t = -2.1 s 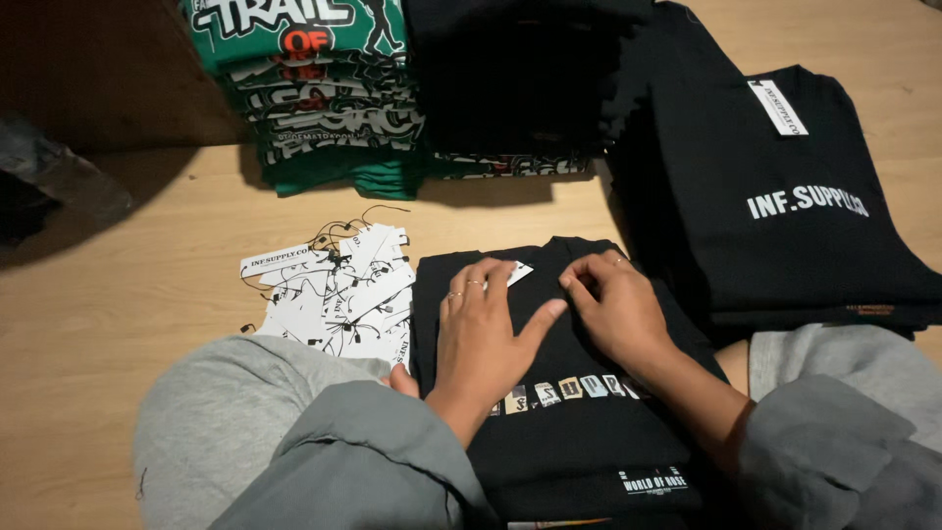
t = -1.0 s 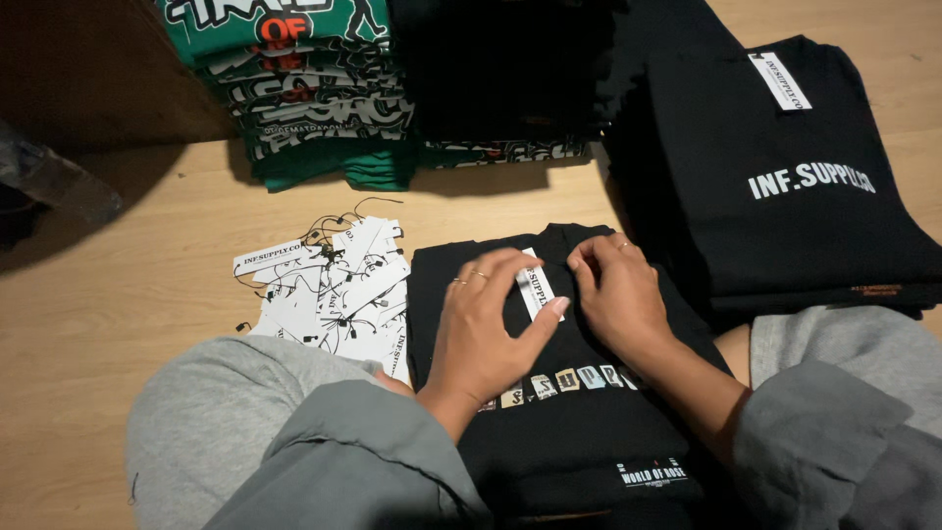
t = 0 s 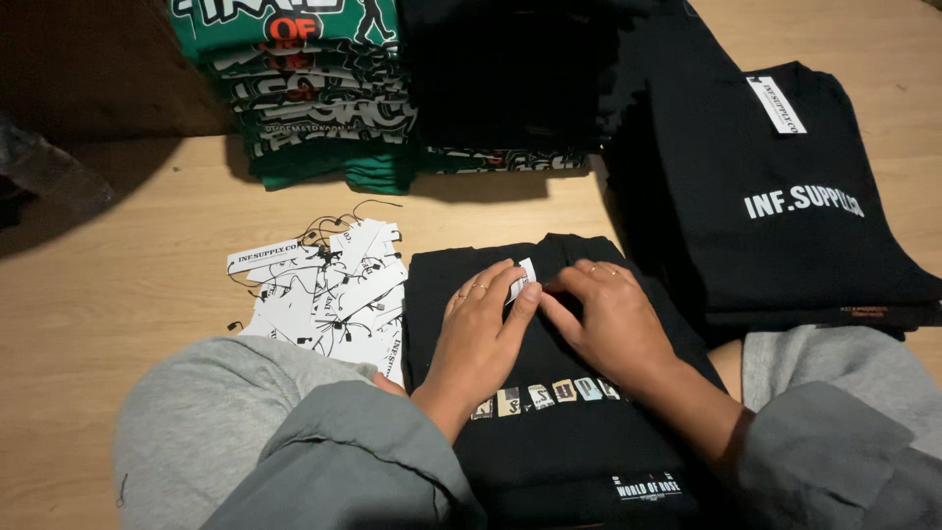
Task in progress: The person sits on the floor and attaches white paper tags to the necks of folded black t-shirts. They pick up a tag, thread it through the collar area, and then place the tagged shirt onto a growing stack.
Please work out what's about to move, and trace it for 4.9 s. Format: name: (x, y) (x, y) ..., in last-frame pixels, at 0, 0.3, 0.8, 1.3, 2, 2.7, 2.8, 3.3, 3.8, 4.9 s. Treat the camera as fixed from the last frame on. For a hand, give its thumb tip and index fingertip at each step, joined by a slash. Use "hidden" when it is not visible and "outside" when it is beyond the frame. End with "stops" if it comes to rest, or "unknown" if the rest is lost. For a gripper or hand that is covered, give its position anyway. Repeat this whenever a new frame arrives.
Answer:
left hand: (536, 285)/(520, 273) (530, 283)/(521, 274) (525, 279)/(520, 274) (524, 280)/(521, 274) (526, 279)/(519, 276) (518, 275)/(516, 272) stops
right hand: (546, 302)/(551, 293) (530, 308)/(554, 300) (526, 299)/(555, 300) (530, 298)/(556, 303) (557, 276)/(549, 274) (536, 305)/(530, 259) (536, 299)/(529, 249) (530, 310)/(538, 277) (525, 300)/(534, 271) (525, 301)/(541, 281)

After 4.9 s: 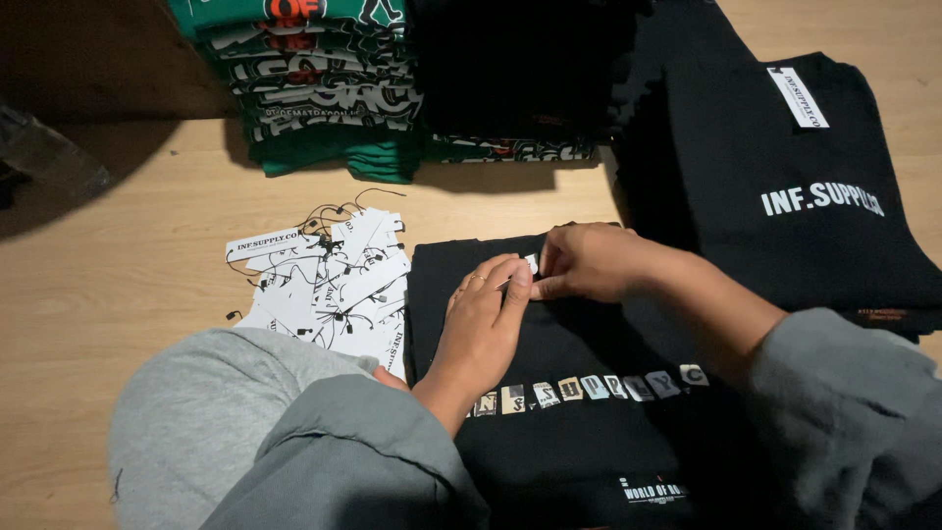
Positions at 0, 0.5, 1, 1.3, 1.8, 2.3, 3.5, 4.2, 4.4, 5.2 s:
right hand: (530, 295)/(546, 275) (536, 296)/(551, 298) (530, 302)/(560, 274) (539, 293)/(539, 273) (543, 299)/(528, 279) (533, 301)/(545, 289) (522, 298)/(525, 295) (525, 309)/(535, 297) (523, 297)/(530, 295) (530, 301)/(541, 303)

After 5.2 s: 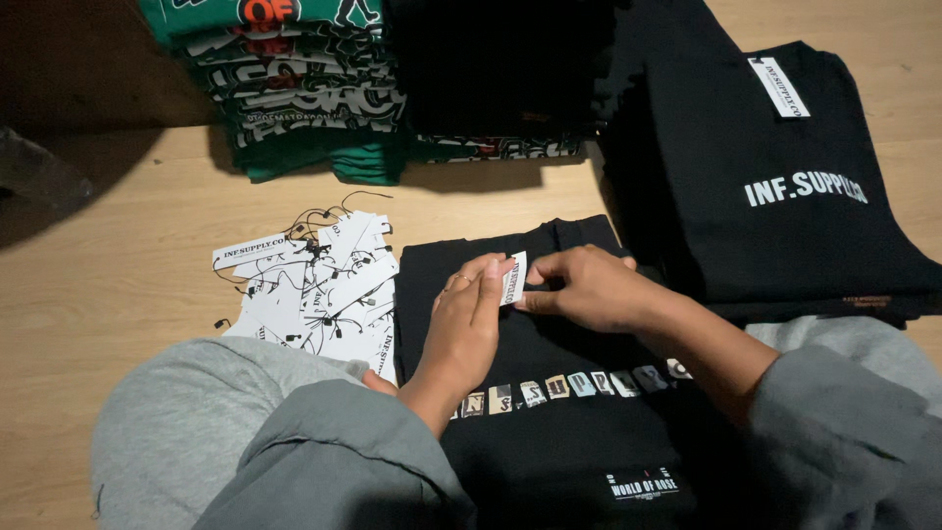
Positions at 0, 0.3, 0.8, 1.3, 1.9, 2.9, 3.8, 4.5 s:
left hand: (488, 262)/(512, 263) (502, 273)/(513, 262) (527, 295)/(497, 243) (487, 265)/(467, 249) (422, 281)/(405, 261) (410, 270)/(394, 271) (427, 263)/(404, 271) (449, 254)/(434, 260)
right hand: (516, 301)/(528, 302) (521, 307)/(549, 282) (544, 264)/(553, 243) (571, 253)/(576, 231) (607, 258)/(621, 240) (622, 243)/(640, 226) (609, 243)/(623, 230) (617, 254)/(622, 222)

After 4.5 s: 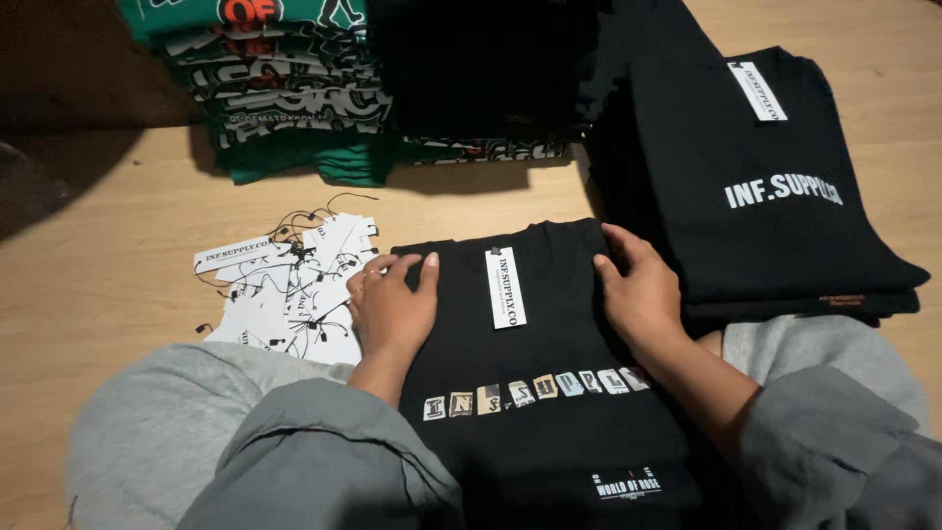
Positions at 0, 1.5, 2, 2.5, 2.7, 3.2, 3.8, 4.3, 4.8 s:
left hand: (433, 258)/(419, 264) (410, 249)/(402, 236) (408, 260)/(411, 247) (417, 237)/(402, 268) (431, 263)/(393, 277) (422, 279)/(398, 284) (553, 339)/(492, 266) (501, 284)/(494, 266) (497, 283)/(492, 268)
right hand: (600, 258)/(605, 226) (604, 249)/(607, 221) (606, 261)/(592, 207) (585, 225)/(604, 225) (590, 263)/(627, 265) (600, 268)/(622, 282) (556, 293)/(535, 270) (553, 301)/(519, 263) (562, 301)/(512, 273)

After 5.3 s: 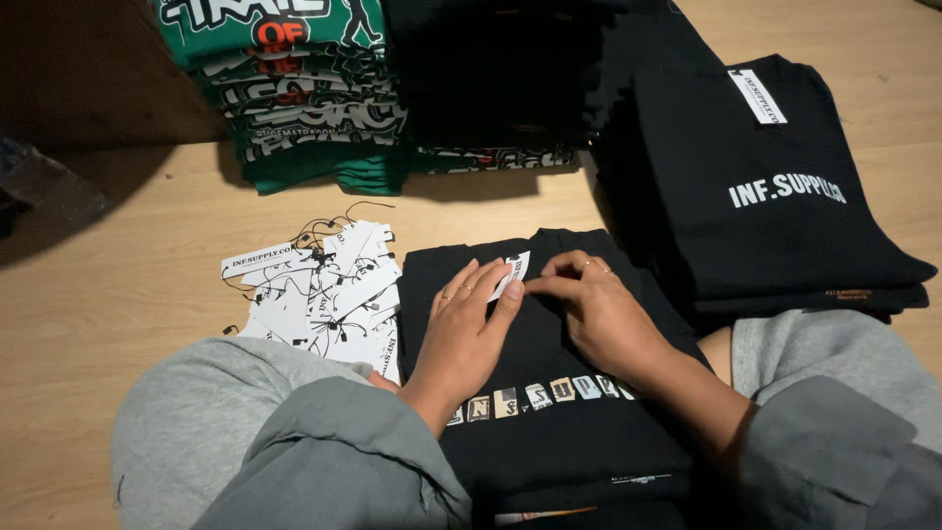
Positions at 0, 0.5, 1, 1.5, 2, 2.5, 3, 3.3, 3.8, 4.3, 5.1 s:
black t-shirt with collage lettering: (549, 364) (549, 364) (549, 364) (549, 364) (548, 364) (550, 360) (550, 359) (553, 360) (554, 317) (602, 231) (803, 205)
white paper brand tag: (509, 278) (513, 280) (518, 284) (539, 285) (538, 287) (541, 287) (544, 284) (547, 283) (546, 227) (585, 147) (825, 142)
left hand: (518, 281)/(508, 272) (528, 292)/(512, 275) (536, 295)/(514, 277) (532, 312)/(518, 278) (430, 300)/(401, 277) (430, 284)/(422, 299) (458, 287)/(429, 310) (447, 284)/(413, 306) (412, 211)/(409, 237) (455, 158)/(443, 185) (476, 242)/(418, 205)
right hand: (573, 303)/(527, 294) (518, 312)/(525, 302) (535, 303)/(544, 304) (570, 306)/(573, 260) (604, 274)/(636, 266) (610, 265)/(625, 247) (617, 271)/(649, 242) (626, 295)/(613, 272) (639, 223)/(622, 188) (678, 126)/(660, 91) (631, 207)/(617, 161)

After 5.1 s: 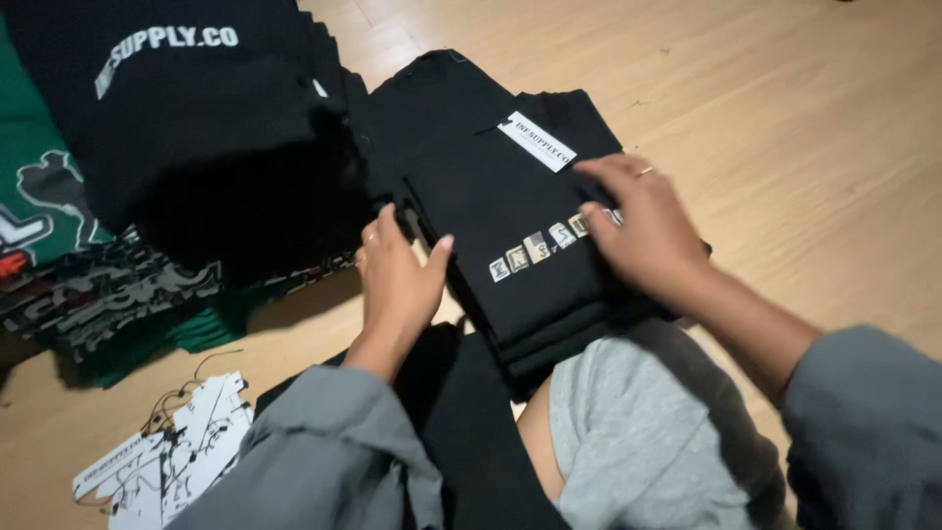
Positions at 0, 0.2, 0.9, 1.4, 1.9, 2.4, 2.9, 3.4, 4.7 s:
white paper brand tag: hidden hidden hidden hidden hidden hidden hidden (330, 302) (412, 298)
left hand: (444, 243)/(387, 208) (433, 296)/(396, 257) (486, 334)/(486, 301) (448, 303)/(470, 296) (355, 310)/(325, 303) (356, 320)/(311, 313) (368, 307)/(328, 314) (376, 293)/(335, 295) (465, 320)/(482, 304)
right hand: (589, 207)/(575, 164) (538, 264)/(522, 232) (513, 359)/(503, 317) (523, 332)/(509, 287) (515, 337)/(498, 294) (515, 338)/(497, 296) (515, 337)/(501, 299) (514, 337)/(500, 299) (497, 330)/(499, 326)

